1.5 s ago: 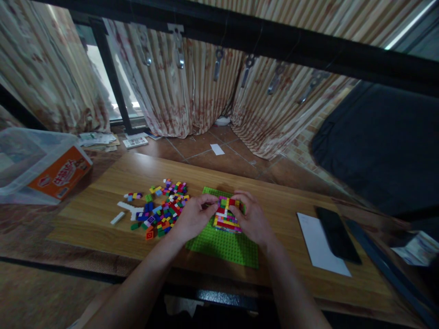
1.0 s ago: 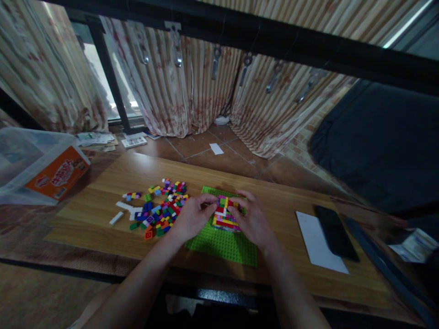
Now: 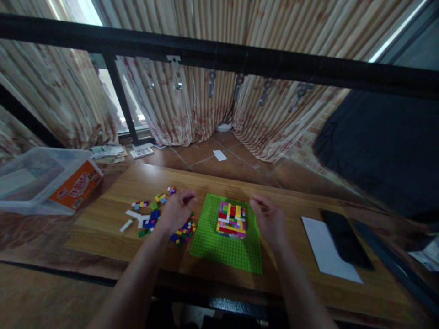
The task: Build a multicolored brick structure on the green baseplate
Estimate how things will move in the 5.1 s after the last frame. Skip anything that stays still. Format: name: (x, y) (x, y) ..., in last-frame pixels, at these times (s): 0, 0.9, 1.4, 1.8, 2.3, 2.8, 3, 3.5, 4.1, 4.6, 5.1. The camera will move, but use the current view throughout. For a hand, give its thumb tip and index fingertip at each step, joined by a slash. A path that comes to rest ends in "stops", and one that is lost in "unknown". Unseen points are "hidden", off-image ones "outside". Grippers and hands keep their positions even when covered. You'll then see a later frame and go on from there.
small yellow brick: hidden hidden hidden (205, 202) (219, 213) (223, 215) (226, 212) (243, 204) (232, 204) stops
left hand: (196, 199)/(200, 197) (189, 209)/(193, 212) (195, 216)/(196, 211) (205, 210)/(212, 203) (221, 217)/(225, 208) (226, 218)/(225, 219) (227, 220)/(226, 220) (216, 202)/(212, 203) stops
right hand: (252, 200)/(249, 197) (243, 206)/(241, 204) (242, 206)/(240, 204) (237, 206)/(233, 205) (221, 214)/(219, 213) (224, 215)/(222, 217) (227, 216)/(227, 215) (245, 205)/(243, 204) (235, 205)/(230, 205) (234, 201)/(232, 198) (232, 202)/(234, 198)

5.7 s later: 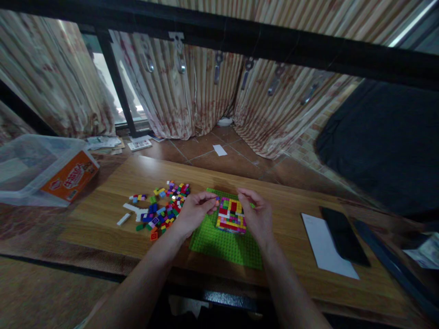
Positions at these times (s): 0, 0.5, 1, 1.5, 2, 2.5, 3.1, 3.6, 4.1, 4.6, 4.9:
small orange brick: (217, 200) (221, 204) (220, 205) (226, 200) (220, 201) (221, 200) (223, 198) (220, 200) hidden hidden hidden
left hand: (221, 201)/(220, 200) (224, 204)/(225, 203) (225, 206)/(220, 214) (214, 199)/(212, 207) (218, 201)/(222, 208) (219, 201)/(225, 206) (219, 201)/(223, 209) (219, 201)/(223, 209) (218, 201)/(221, 206) (222, 199)/(221, 208) (224, 197)/(223, 204)
right hand: (240, 195)/(235, 191) (226, 202)/(220, 202) (223, 205)/(219, 207) (229, 200)/(223, 200) (224, 202)/(217, 200) (224, 200)/(221, 200) (225, 198)/(221, 198) (222, 201)/(218, 201) (238, 190)/(234, 191) stops

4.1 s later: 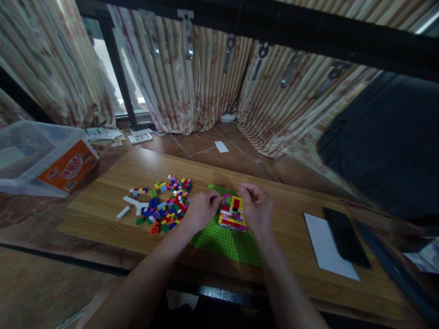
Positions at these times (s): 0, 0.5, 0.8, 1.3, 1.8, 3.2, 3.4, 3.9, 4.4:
right hand: (242, 188)/(237, 188) (245, 188)/(241, 188) (244, 189)/(240, 189) (247, 190)/(246, 189) (253, 202)/(248, 201) (248, 203)/(243, 204) stops

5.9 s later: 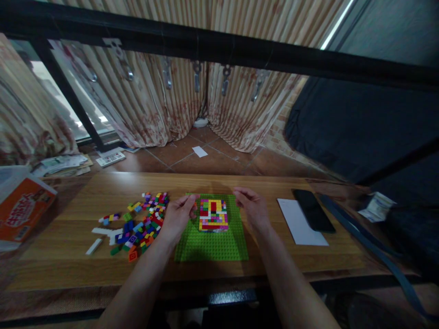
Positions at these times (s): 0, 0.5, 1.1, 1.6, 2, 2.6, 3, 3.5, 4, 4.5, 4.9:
small purple brick: hidden (204, 202) (202, 210) (237, 193) (225, 201) (223, 202) (223, 202) (224, 203) hidden hidden hidden
left hand: (201, 195)/(202, 199) (200, 202)/(202, 200) (208, 214)/(209, 200) (201, 203)/(205, 202) (199, 201)/(198, 199) (200, 202)/(200, 200) (205, 206)/(207, 204) (204, 201)/(199, 201) (211, 210)/(210, 201) (206, 205)/(208, 203) (199, 203)/(199, 202)
right hand: (235, 192)/(233, 190) (210, 204)/(204, 202) (205, 212)/(199, 217) (237, 192)/(235, 191) (228, 201)/(227, 202) (224, 202)/(223, 202) (224, 202)/(222, 202) (231, 198)/(228, 193) (207, 213)/(202, 209) (218, 207)/(215, 206) (229, 201)/(230, 198)

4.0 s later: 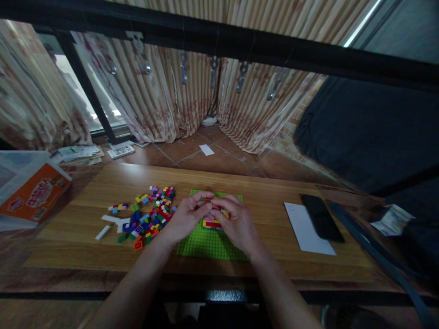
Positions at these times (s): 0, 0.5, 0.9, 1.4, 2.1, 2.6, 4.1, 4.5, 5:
left hand: (216, 206)/(216, 198) (212, 202)/(213, 200) (204, 199)/(204, 198) (205, 201)/(208, 200) (205, 203)/(208, 201) (206, 204)/(210, 202) (171, 209)/(177, 212) (172, 212)/(179, 210) (181, 204)/(184, 209)
right hand: (212, 210)/(207, 206) (224, 205)/(220, 204) (234, 200)/(235, 197) (231, 205)/(227, 207) (225, 203)/(228, 197) (225, 204)/(227, 197) (237, 193)/(238, 194) stops

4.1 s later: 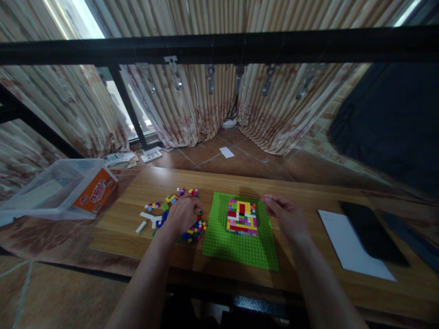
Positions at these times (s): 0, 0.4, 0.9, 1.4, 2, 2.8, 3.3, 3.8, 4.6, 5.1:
small red brick: hidden hidden hidden (237, 214) (254, 205) (253, 204) (254, 204) (253, 204) hidden hidden
left hand: (196, 209)/(202, 213) (197, 212)/(203, 211) (206, 205)/(209, 210) (243, 218)/(236, 214) (228, 204)/(226, 204) (230, 208)/(230, 208) (230, 209)/(230, 209) (228, 208)/(228, 209) (202, 216)/(206, 221) (201, 213)/(203, 218)
right hand: (263, 197)/(264, 198) (263, 197)/(264, 197) (264, 194)/(264, 195) (238, 219)/(230, 219) (260, 209)/(253, 209) (253, 207)/(251, 208) (255, 202)/(250, 208) (252, 202)/(250, 206) (258, 196)/(253, 202) (265, 194)/(259, 198)

